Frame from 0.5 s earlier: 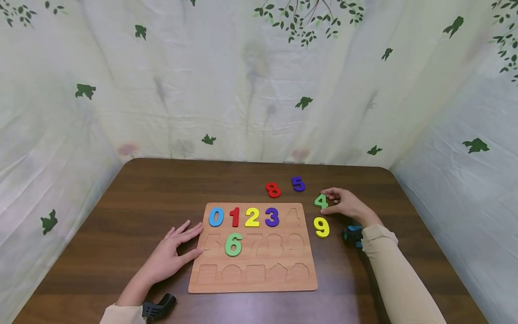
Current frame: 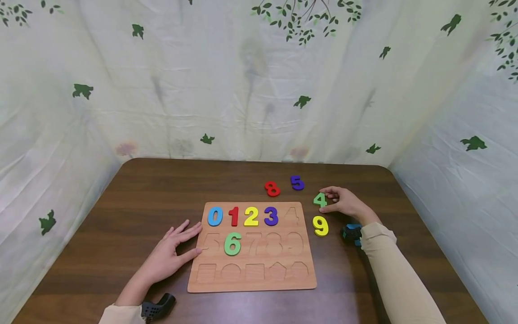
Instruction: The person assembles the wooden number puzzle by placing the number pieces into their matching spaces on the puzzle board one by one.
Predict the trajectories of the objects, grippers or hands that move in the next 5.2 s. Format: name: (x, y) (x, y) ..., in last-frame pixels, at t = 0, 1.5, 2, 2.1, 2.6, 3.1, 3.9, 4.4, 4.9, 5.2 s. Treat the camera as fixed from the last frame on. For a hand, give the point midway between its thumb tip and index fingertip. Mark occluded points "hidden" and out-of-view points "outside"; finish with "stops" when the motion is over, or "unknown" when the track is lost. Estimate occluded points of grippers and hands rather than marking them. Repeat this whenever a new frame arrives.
green number 4 piece: (320, 200) (307, 200) (296, 207) (295, 209) (292, 213) stops
right hand: (312, 200) (300, 201) (289, 208) (287, 209) (284, 215) stops

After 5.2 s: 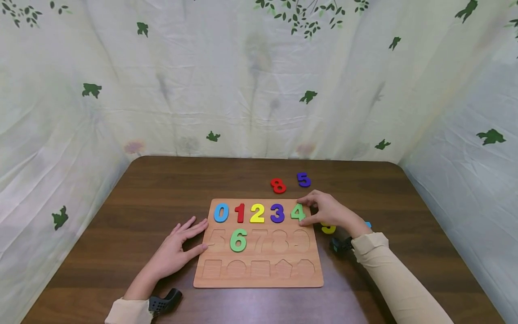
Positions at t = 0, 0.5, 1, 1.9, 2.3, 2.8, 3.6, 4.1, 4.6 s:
right hand: (291, 212) (298, 193) (300, 181) (297, 179) (297, 180) (297, 181) (296, 181) (298, 181) (290, 181)

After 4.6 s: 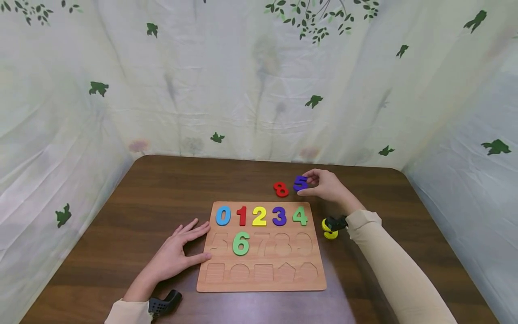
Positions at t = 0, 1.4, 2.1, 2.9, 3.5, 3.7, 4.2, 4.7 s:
purple number 5 piece: (300, 184) (247, 225) (225, 238) (219, 242) stops
right hand: (293, 185) (240, 227) (218, 240) (213, 244) (212, 244) (212, 244) (213, 242) (246, 215)

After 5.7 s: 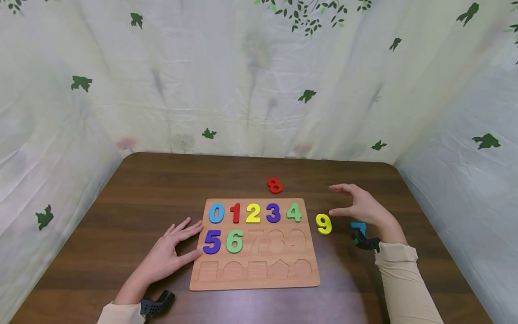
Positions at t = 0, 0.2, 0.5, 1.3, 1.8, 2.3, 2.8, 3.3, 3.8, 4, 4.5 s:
blue number 7 piece: (360, 230) (360, 230) (360, 230) (360, 230) (360, 230) (361, 232) (360, 230) (351, 225) (324, 221) (308, 225) (280, 226)
right hand: (322, 200) (330, 203) (340, 207) (348, 223) (348, 229) (349, 233) (348, 232) (339, 226) (312, 224) (297, 227) (269, 231)

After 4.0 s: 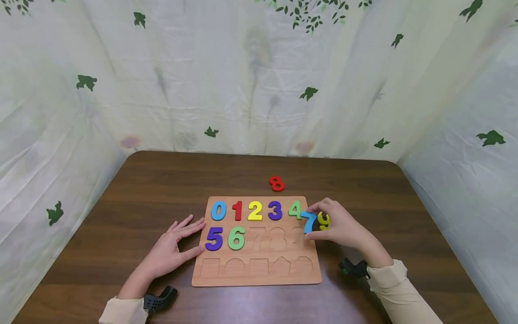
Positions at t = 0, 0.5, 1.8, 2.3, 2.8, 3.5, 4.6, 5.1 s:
blue number 7 piece: (309, 222) (282, 224) (263, 232) (259, 236) stops
right hand: (299, 224) (271, 228) (252, 236) (248, 239) (246, 240) (251, 230) (267, 184) (266, 184)

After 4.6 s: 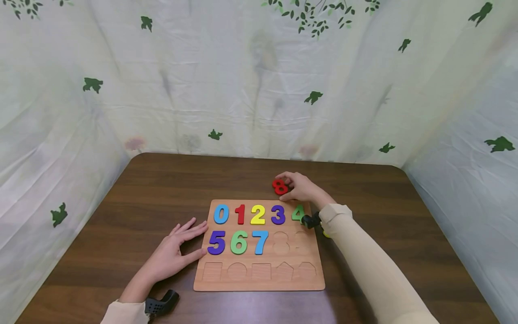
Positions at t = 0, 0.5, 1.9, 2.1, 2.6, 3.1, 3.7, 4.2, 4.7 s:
red number 8 piece: (280, 187) (280, 187) (283, 186) (285, 186) (287, 186) (286, 191) (287, 199) (288, 209) (289, 218)
right hand: (270, 188) (269, 188) (273, 187) (274, 186) (277, 187) (275, 193) (277, 200) (278, 210) (278, 219)

